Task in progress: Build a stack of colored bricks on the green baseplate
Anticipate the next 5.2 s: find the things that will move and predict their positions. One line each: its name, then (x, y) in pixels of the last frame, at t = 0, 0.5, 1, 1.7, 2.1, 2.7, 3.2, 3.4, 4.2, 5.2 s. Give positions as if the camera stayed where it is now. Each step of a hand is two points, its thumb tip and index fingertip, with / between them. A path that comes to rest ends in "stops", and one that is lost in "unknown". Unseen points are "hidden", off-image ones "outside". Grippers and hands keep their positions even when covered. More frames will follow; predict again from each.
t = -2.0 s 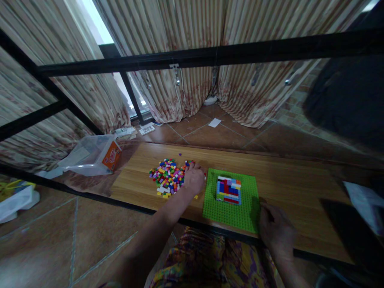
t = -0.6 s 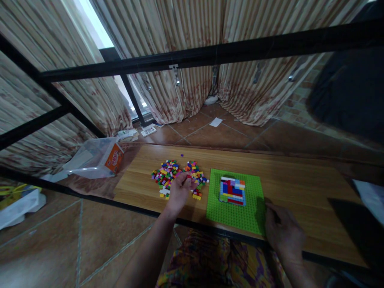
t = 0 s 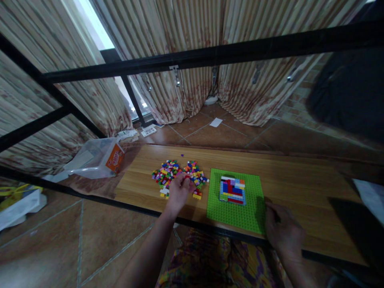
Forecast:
small pinkish-red brick: (186, 177) (186, 173) (216, 178) (226, 177) hidden hidden hidden hidden hidden hidden
left hand: (190, 179)/(191, 180) (188, 175)/(191, 174) (219, 181)/(220, 182) (226, 179)/(228, 184) (222, 178)/(226, 180) (220, 192)/(225, 181) (223, 192)/(226, 182) (223, 192)/(227, 181) (177, 191)/(179, 185) (175, 168)/(178, 166)
right hand: (269, 210)/(267, 205) (270, 209)/(267, 205) (270, 209)/(265, 204) (271, 209)/(265, 204) (270, 209)/(265, 204) (270, 209)/(265, 204) (269, 209)/(265, 204) (269, 209)/(266, 204) (253, 203)/(254, 195) (253, 201)/(252, 194)

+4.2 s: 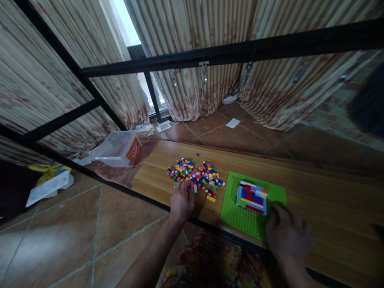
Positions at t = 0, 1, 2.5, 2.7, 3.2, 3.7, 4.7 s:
left hand: (191, 189)/(192, 183) (189, 165)/(192, 164) (243, 190)/(241, 185) (236, 186)/(239, 185) (239, 184)/(240, 184) (239, 184)/(239, 182) (213, 200)/(213, 195)

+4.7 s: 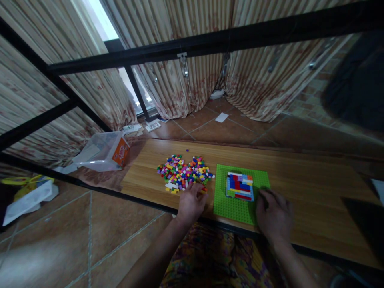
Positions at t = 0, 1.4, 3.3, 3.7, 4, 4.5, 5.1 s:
left hand: (205, 194)/(204, 189) (186, 178)/(191, 173) (197, 180)/(200, 184) (199, 183)/(205, 180) (175, 168)/(177, 162) (170, 158)/(168, 158) (169, 161)/(168, 159)

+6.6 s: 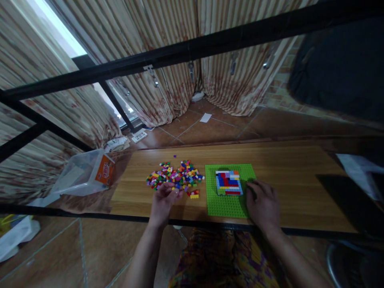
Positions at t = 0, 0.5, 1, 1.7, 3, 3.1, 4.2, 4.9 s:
small purple-blue brick: (173, 187) (191, 199) (179, 191) (186, 179) (217, 178) stops
left hand: (179, 190)/(174, 187) (192, 200)/(193, 195) (179, 188)/(180, 188) (186, 181)/(188, 178) (218, 180)/(217, 178) (215, 179)/(216, 179) (214, 179)/(218, 176) (217, 182)/(217, 176)

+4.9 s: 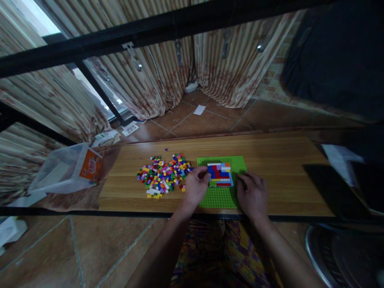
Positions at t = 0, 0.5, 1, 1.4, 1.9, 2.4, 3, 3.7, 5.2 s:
long yellow brick: (184, 190) (184, 190) (184, 190) (184, 190) (184, 190) (184, 190) (184, 190) (217, 174) (217, 169)
left hand: (209, 174)/(209, 169) (209, 174)/(209, 170) (208, 163)/(211, 162) (210, 165)/(214, 164) (197, 162)/(202, 160) (126, 180)/(127, 175) (133, 172)/(136, 167) stops
right hand: (240, 182)/(237, 177) (240, 182)/(237, 177) (240, 181)/(237, 177) (240, 182)/(237, 177) (240, 181)/(238, 177) (229, 185)/(227, 181) (188, 191)/(186, 190) (222, 173)/(223, 173) (218, 167)/(218, 164)

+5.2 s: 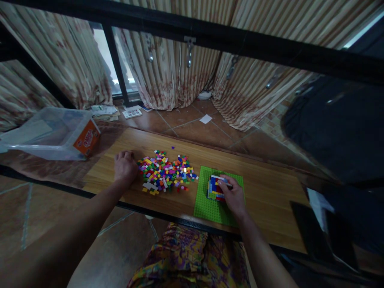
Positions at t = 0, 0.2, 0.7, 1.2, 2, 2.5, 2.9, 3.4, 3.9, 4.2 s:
orange-red brick: hidden hidden hidden hidden hidden (186, 192) (227, 185) stops
right hand: (220, 180)/(219, 177) (238, 180)/(232, 177) (174, 200)/(170, 200) (152, 193)/(155, 189) (164, 183)/(162, 180) (184, 193)/(181, 191) (232, 192)/(229, 189) (225, 188)/(226, 187) (229, 182)/(234, 179) (227, 183)/(231, 179)

